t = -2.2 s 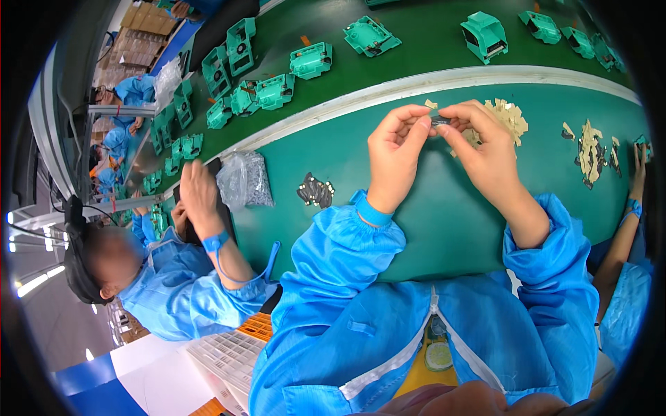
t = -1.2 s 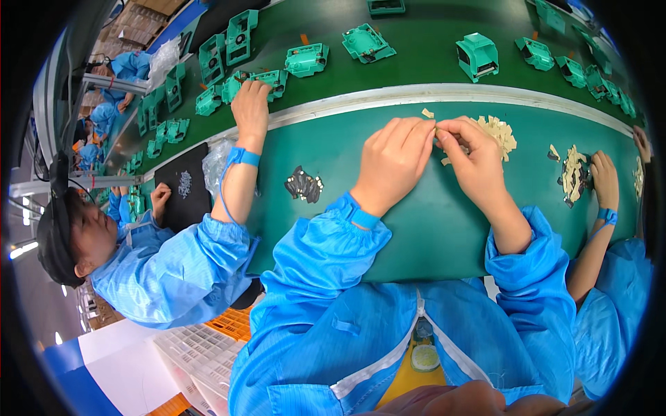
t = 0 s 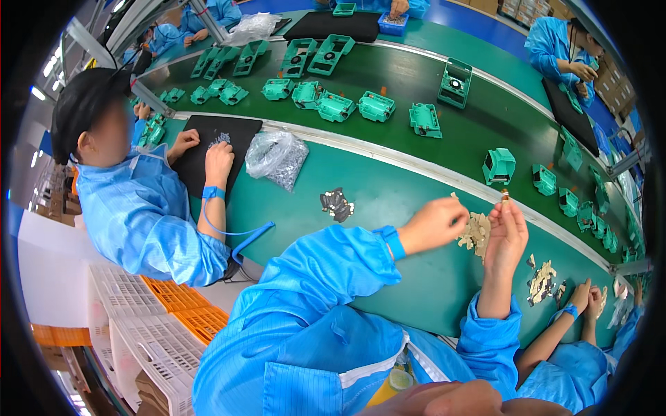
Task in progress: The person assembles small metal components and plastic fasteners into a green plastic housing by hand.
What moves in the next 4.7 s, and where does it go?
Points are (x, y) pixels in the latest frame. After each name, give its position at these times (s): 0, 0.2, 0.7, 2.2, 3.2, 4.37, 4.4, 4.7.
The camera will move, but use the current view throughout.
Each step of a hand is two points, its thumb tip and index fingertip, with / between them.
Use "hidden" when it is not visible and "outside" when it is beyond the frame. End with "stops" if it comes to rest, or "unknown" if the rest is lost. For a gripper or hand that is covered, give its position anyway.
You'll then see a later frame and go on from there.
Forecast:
small black strip with metal contacts: (505, 194) (510, 192) (490, 192) hidden hidden (485, 210) stops
left hand: (464, 216)/(462, 218) (468, 231)/(465, 230) (478, 210)/(479, 208) (498, 211)/(500, 210) (498, 220)/(500, 217) (468, 211)/(480, 209) stops
right hand: (503, 207)/(500, 199) (511, 204)/(509, 195) (498, 195)/(496, 190) (500, 216)/(502, 213) (502, 223)/(504, 222) (488, 202)/(486, 219) (487, 203)/(486, 220) (490, 207)/(485, 219)

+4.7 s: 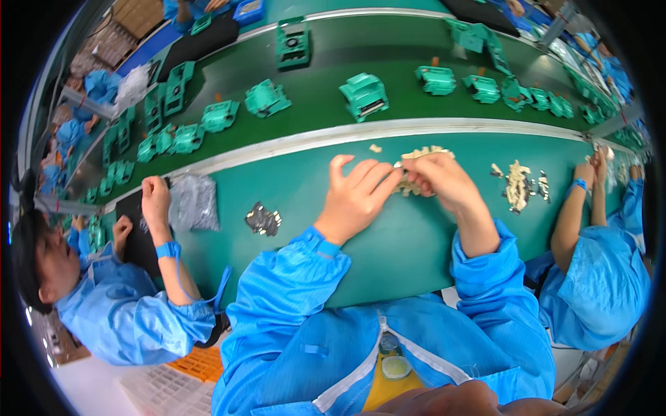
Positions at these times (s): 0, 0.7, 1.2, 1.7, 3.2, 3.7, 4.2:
green plastic housing: (515, 94) (511, 86) (463, 130) (377, 246) (366, 270) (369, 267) (374, 263)
small black strip with metal contacts: (401, 166) hidden hidden (425, 209) (389, 275) (390, 273) (394, 269)
yellow backing paper scrap: (398, 164) hidden hidden hidden (365, 177) stops
left hand: (380, 184)/(396, 172) (404, 177)/(413, 167) (372, 178)/(376, 168) (383, 247)/(391, 217) (368, 280)/(368, 246) (370, 278)/(371, 244) (376, 275)/(375, 240)
right hand: (404, 162)/(407, 177) (519, 77)/(532, 67) (486, 125)/(486, 98) (427, 225)/(427, 204) (386, 279)/(394, 277) (386, 277)/(395, 274) (390, 274)/(398, 271)

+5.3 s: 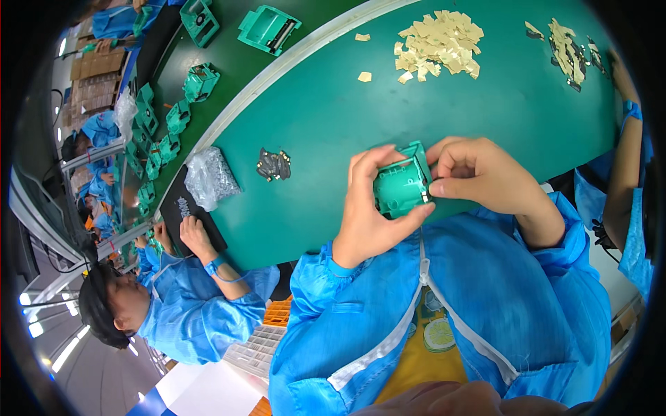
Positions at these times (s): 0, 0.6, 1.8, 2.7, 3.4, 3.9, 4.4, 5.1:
green plastic housing: (403, 184) (398, 182) (392, 180) (399, 170) (399, 170) (391, 182) (371, 185) (364, 191)
small black strip with metal contacts: (428, 193) (414, 197) (407, 198) (416, 189) (413, 188) (400, 198) (389, 192) (395, 196)
left hand: (422, 205)/(388, 144) (409, 215)/(391, 160) (402, 209)/(383, 164) (409, 203)/(389, 154) (404, 202)/(389, 154) (398, 212)/(374, 170) (395, 216)/(334, 150) (375, 202)/(346, 168)
right hand: (435, 183)/(450, 180) (423, 197)/(431, 197) (420, 197)/(431, 194) (434, 191)/(445, 186) (433, 189)/(440, 187) (416, 194)/(428, 176) (394, 184)/(397, 155) (400, 185)/(397, 182)

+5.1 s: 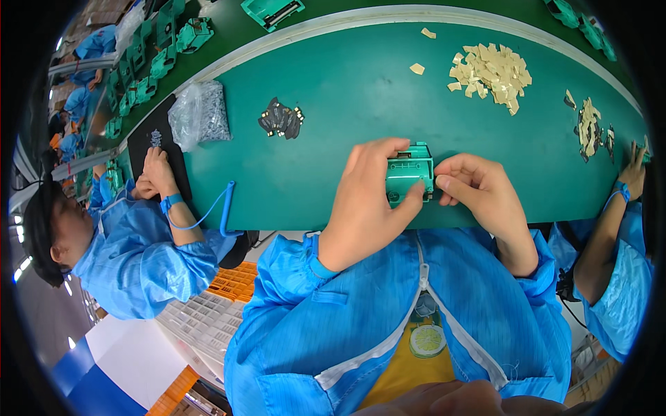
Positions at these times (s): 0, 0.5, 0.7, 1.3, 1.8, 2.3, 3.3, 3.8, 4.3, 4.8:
green plastic housing: (408, 174) (421, 169) (425, 166) (424, 169) (424, 169) (426, 168) (432, 165) (439, 162) (455, 159) (484, 163)
small black strip with metal contacts: (432, 189) (434, 198) (436, 196) (438, 194) (439, 192) (440, 189) (442, 186) (443, 183) (450, 182) (461, 184)
left hand: (414, 189)/(403, 142) (422, 186)/(414, 143) (423, 185)/(419, 141) (422, 188)/(419, 144) (422, 186)/(422, 147) (422, 183)/(423, 149) (425, 184)/(427, 150) (428, 179)/(427, 150) (435, 178)/(435, 148) (448, 178)/(448, 151)
right hand: (442, 180)/(437, 176) (443, 195)/(440, 192) (444, 194)/(442, 191) (444, 192)/(445, 193) (447, 188)/(446, 193) (449, 183)/(446, 189) unknown

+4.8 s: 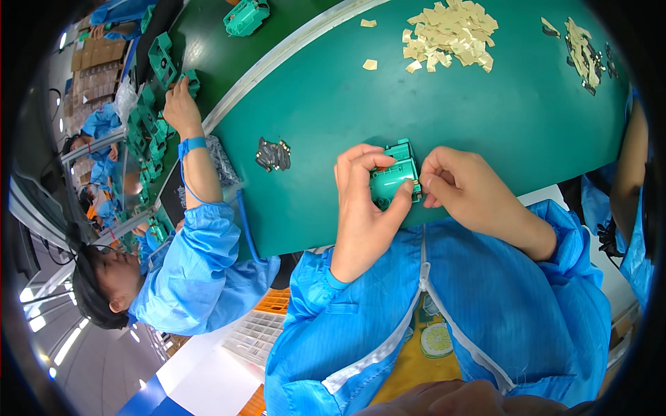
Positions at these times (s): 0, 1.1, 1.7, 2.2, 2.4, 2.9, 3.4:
green plastic housing: (394, 177) (395, 217) (385, 186) (374, 199) (390, 122) outside outside
left hand: (402, 186)/(389, 161) (346, 282)/(321, 257) (305, 221)/(285, 208) (292, 223)/(276, 213) (282, 226)/(264, 218) (290, 227)/(273, 221) (388, 184)/(365, 148)
right hand: (426, 177)/(427, 182) (397, 280)/(391, 277) (366, 225)/(390, 222) (339, 264)/(294, 212) (320, 208)/(277, 118) (288, 12)/outside (397, 46)/(392, 30)

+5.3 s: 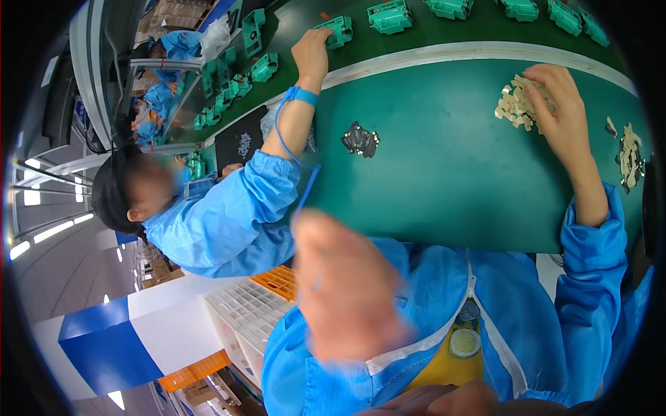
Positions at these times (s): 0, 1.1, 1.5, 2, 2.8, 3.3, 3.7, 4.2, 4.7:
small black strip with metal contacts: hidden (330, 137) (386, 106) (482, 65) (473, 79) stops
left hand: (374, 196)/(380, 175) (325, 139)/(319, 136) (489, 93)/(491, 81) (480, 80)/(482, 65) (462, 81)/(464, 82) (464, 86)/(459, 81) (461, 83)/(456, 74) (472, 99)/(472, 87) (470, 94)/(469, 87)
right hand: (533, 85)/(532, 73) (523, 93)/(522, 87) (490, 119)/(484, 85) (493, 72)/(487, 58) (483, 81)/(479, 71) (482, 90)/(475, 88) (488, 86)/(484, 86) (488, 95)/(485, 91) (488, 94)/(485, 90)

